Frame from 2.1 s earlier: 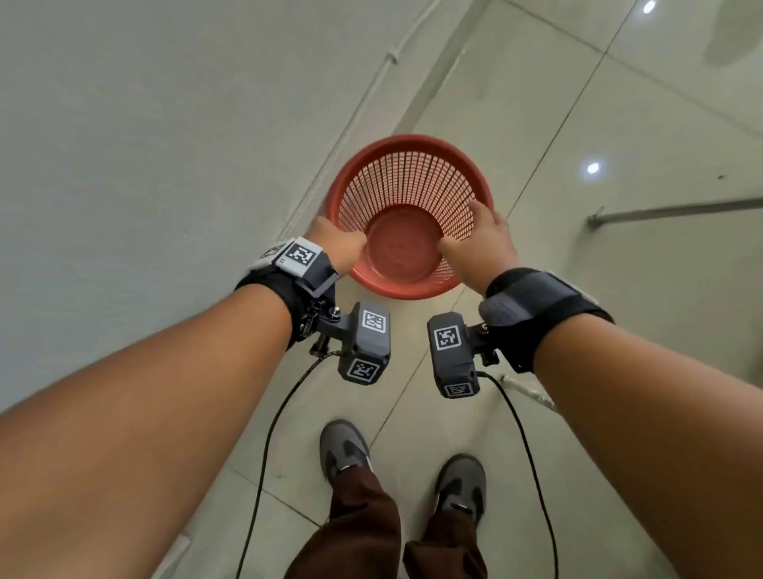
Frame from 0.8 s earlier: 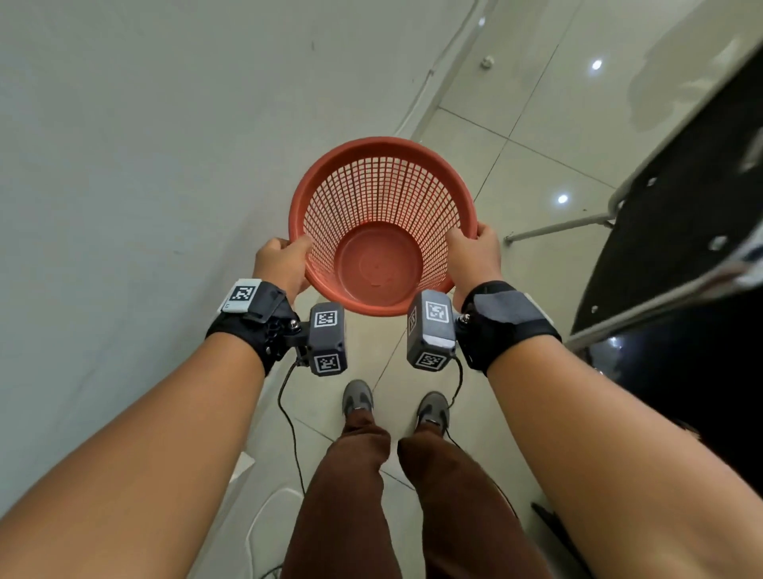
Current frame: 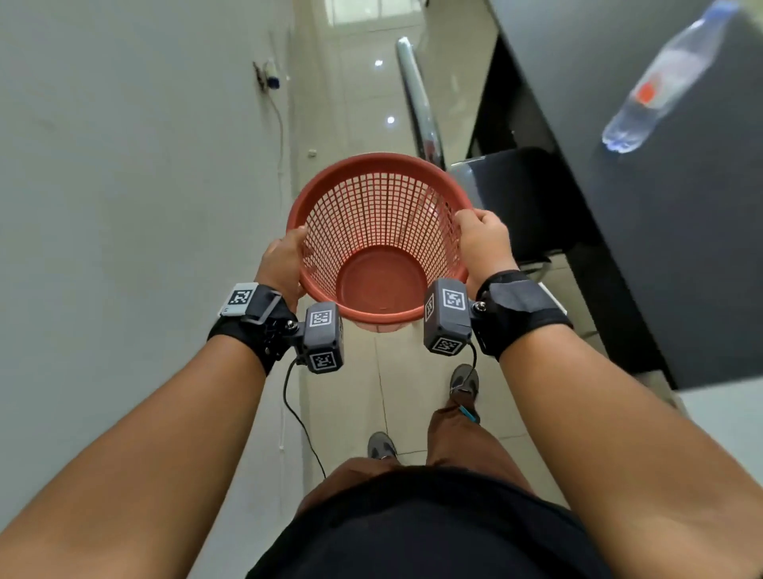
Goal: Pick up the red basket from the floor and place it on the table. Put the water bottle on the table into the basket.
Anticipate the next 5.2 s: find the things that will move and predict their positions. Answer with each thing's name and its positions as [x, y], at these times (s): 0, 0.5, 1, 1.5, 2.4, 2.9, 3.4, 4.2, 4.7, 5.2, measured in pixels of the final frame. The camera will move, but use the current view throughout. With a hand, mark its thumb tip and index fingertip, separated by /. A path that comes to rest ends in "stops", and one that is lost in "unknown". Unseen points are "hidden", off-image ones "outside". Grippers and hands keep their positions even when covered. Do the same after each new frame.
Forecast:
red plastic mesh basket: [381, 241] [118, 294] [66, 313] [184, 250] [659, 215] stops
water bottle with orange and white label: [665, 81] [665, 81] [665, 81] [665, 81] [665, 81] [665, 81] [342, 179] [308, 185] [323, 255] [571, 412]
left hand: [300, 227]/[315, 238] [102, 247]/[154, 256] [76, 279]/[92, 281] [191, 245]/[201, 234] [438, 188]/[441, 190] [389, 250]/[386, 227] [312, 174]/[324, 154] [301, 175]/[311, 162] [314, 234]/[322, 225] [379, 225]/[379, 207]
right hand: [455, 215]/[448, 215] [310, 213]/[306, 218] [274, 232]/[272, 230] [348, 217]/[332, 219] [507, 183]/[497, 181] [460, 236]/[453, 235] [372, 192]/[367, 183] [329, 203]/[327, 202] [352, 241]/[363, 224] [388, 217]/[382, 213]

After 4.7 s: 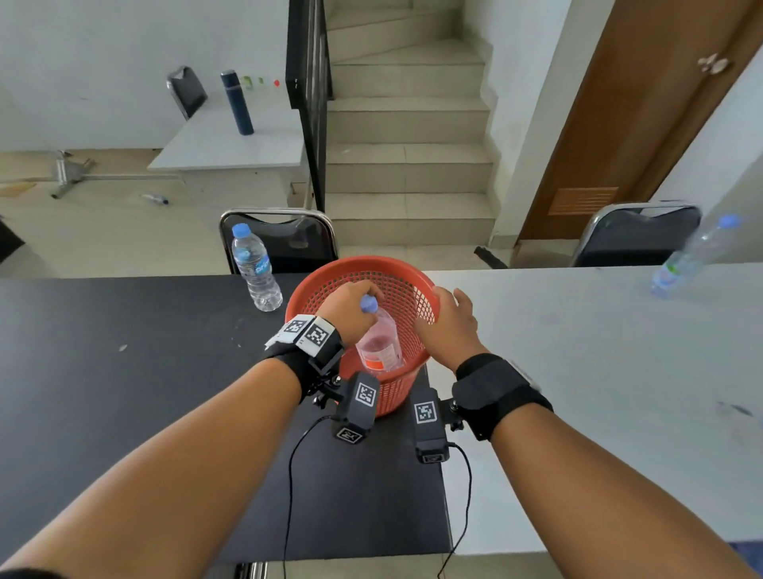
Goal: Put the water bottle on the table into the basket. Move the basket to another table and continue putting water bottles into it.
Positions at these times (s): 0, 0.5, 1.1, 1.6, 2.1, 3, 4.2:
red plastic mesh basket: [367, 331] [367, 331] [367, 331] [367, 331] [367, 331] [367, 331] outside
water bottle with orange and white label: [379, 339] outside outside outside outside outside outside
water bottle with blue label: [256, 267] [256, 267] [515, 387] [497, 375] [620, 403] outside outside
left hand: [370, 315]/[378, 299] [471, 329]/[466, 298] [528, 352]/[512, 325] [502, 360]/[484, 314] [614, 351]/[599, 306] outside outside
right hand: [418, 322]/[427, 294] [489, 325]/[475, 311] [611, 395]/[589, 370] [634, 392]/[619, 381] [690, 401]/[660, 371] outside outside

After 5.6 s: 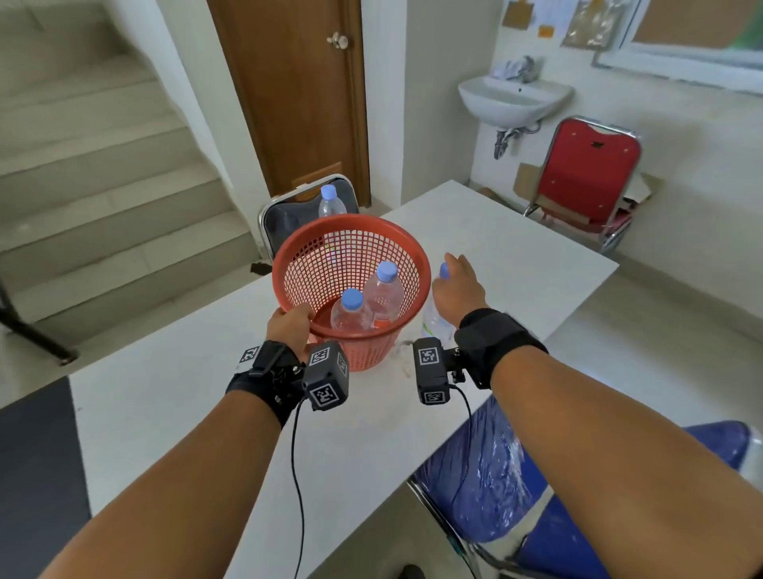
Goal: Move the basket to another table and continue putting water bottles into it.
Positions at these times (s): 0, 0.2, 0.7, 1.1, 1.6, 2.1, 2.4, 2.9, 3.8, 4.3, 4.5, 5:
red plastic mesh basket: [352, 290] [383, 274] [388, 270] [404, 264] [428, 227] [365, 216] [312, 253] [277, 298] [221, 475] outside outside outside
water bottle with orange and white label: [383, 296] [410, 282] [408, 276] [423, 273] [455, 258] [394, 244] [354, 271] [325, 321] [281, 463] outside outside outside
water bottle with blue label: [351, 314] [386, 293] [399, 280] [411, 280] [433, 261] [371, 247] [332, 292] [274, 360] outside outside outside hidden
clear water bottle with green label: [438, 308] [465, 293] [477, 218] [464, 177] [457, 211] [394, 204] [339, 232] [292, 284] [215, 476] outside outside outside
clear water bottle with green label: [333, 208] [333, 208] [333, 208] [333, 208] [333, 208] [333, 208] [333, 208] [406, 275] [195, 400] outside outside hidden
left hand: [311, 312]/[315, 317] [349, 293]/[349, 296] [368, 282]/[367, 286] [380, 281]/[377, 279] [395, 252]/[395, 243] [333, 250]/[334, 241] [278, 292]/[280, 280] [206, 365]/[208, 345] outside outside outside unknown
right hand: [439, 279]/[446, 257] [468, 268]/[470, 253] [483, 206]/[485, 190] [490, 171]/[493, 148] [467, 198]/[468, 181] [446, 170]/[442, 158] [417, 203]/[422, 173] [405, 254]/[406, 226] [228, 356]/[234, 313] outside outside unknown

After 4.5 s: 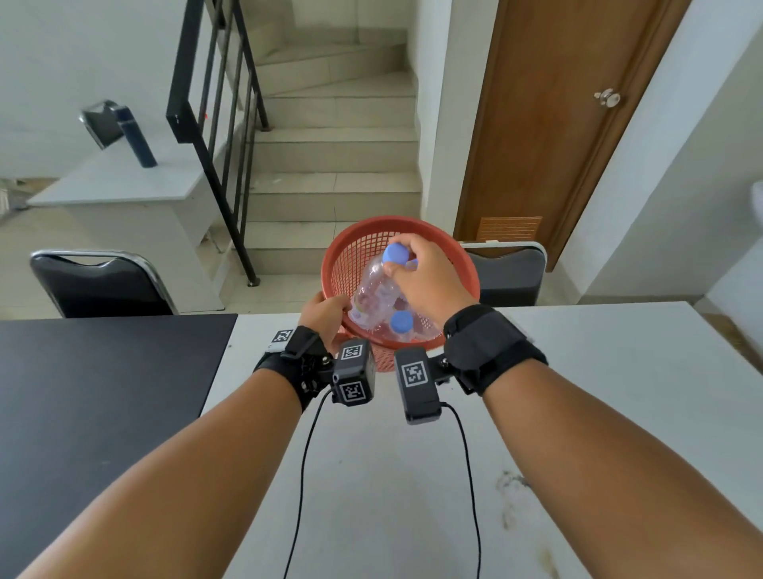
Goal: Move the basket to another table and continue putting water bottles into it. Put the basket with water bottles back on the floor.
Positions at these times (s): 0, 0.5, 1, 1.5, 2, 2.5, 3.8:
red plastic mesh basket: [398, 290] [232, 309] [175, 314] [160, 312] [185, 337] [196, 352] outside
water bottle with orange and white label: [425, 307] [269, 317] [206, 313] [185, 309] [205, 332] [217, 347] outside
water bottle with blue label: [399, 327] [238, 335] [184, 337] [171, 329] [196, 351] [208, 365] outside
clear water bottle with green label: [391, 270] [243, 287] [177, 297] [161, 300] [183, 327] [196, 343] outside
clear water bottle with green label: [378, 289] [192, 306] [134, 309] [137, 309] [169, 339] [180, 353] outside
left hand: [342, 309]/[348, 299] [196, 347]/[197, 336] [142, 349]/[141, 342] [141, 338]/[143, 337] [175, 361]/[176, 361] [186, 377]/[189, 376] outside
right hand: [382, 265]/[383, 246] [252, 270]/[249, 264] [215, 294]/[217, 295] [194, 296]/[188, 296] [210, 321]/[206, 323] [221, 335]/[216, 336] outside

